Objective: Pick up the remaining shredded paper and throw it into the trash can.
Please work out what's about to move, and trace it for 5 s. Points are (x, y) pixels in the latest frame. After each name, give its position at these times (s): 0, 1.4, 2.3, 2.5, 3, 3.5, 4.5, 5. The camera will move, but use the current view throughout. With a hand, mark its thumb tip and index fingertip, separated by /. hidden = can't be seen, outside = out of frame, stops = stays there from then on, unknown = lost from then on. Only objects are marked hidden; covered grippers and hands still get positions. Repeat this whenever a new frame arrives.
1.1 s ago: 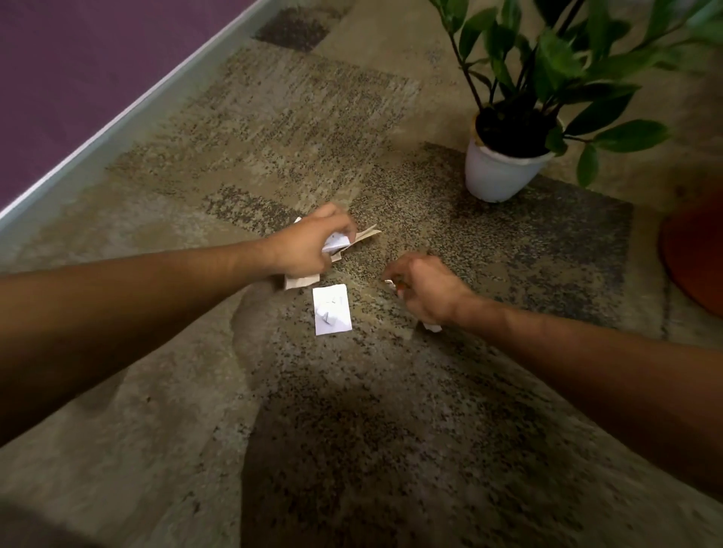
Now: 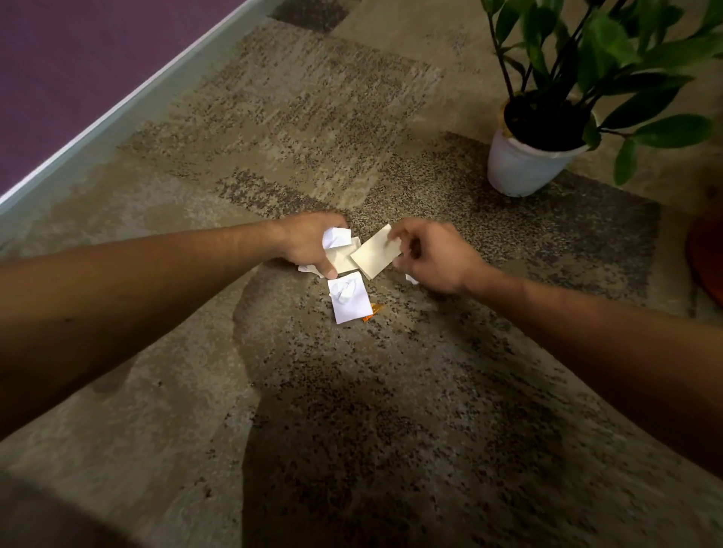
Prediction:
bunch of crumpled white and beige paper: (338, 245) (337, 277) (359, 257) (399, 248) (638, 158) outside hidden hidden
square white paper piece: (349, 297) (342, 304) (376, 277) (431, 272) outside outside hidden hidden
beige paper piece: (376, 251) (402, 302) (432, 281) (506, 261) outside outside hidden hidden
small orange scrap: (371, 312) (371, 312) (408, 280) (480, 249) outside outside hidden hidden
left hand: (333, 276)/(341, 238) (341, 306)/(345, 290) (382, 286)/(376, 277) (433, 281)/(439, 275) outside outside outside (659, 227)/(663, 211)
right hand: (400, 258)/(390, 240) (384, 283)/(398, 299) (420, 287)/(419, 282) (490, 260)/(494, 257) outside outside outside (668, 194)/(665, 187)

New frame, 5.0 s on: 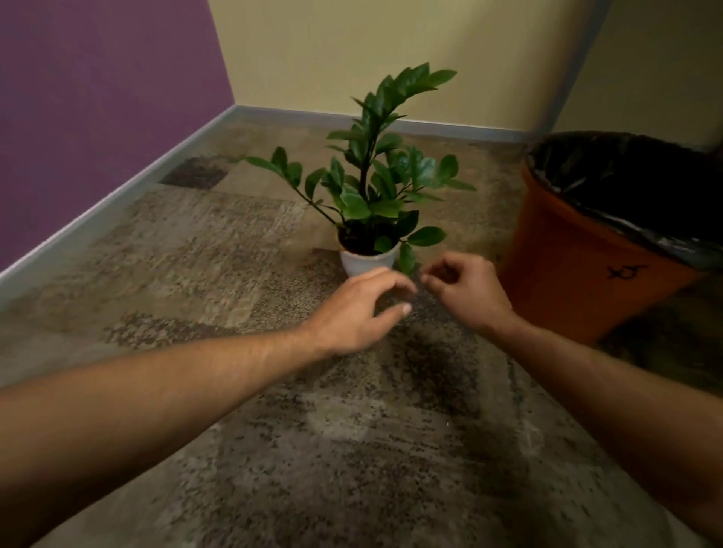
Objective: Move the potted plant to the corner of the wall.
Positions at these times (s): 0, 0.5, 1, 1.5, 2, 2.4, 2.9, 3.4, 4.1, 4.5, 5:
green plant in white pot: (371, 226) (371, 226) (365, 235) (369, 237) (361, 195) outside outside outside outside outside (230, 7)
left hand: (410, 302)/(414, 290) (337, 300)/(324, 271) (351, 290)/(344, 245) (349, 288)/(339, 247) (347, 253)/(321, 207) (278, 131)/(240, 76) outside outside outside outside (221, 45)/(223, 49)
right hand: (423, 277)/(419, 273) (395, 297)/(410, 282) (376, 274)/(388, 245) (380, 274)/(396, 242) (372, 245)/(396, 205) (318, 112)/(351, 38) outside outside outside outside (249, 47)/(256, 53)

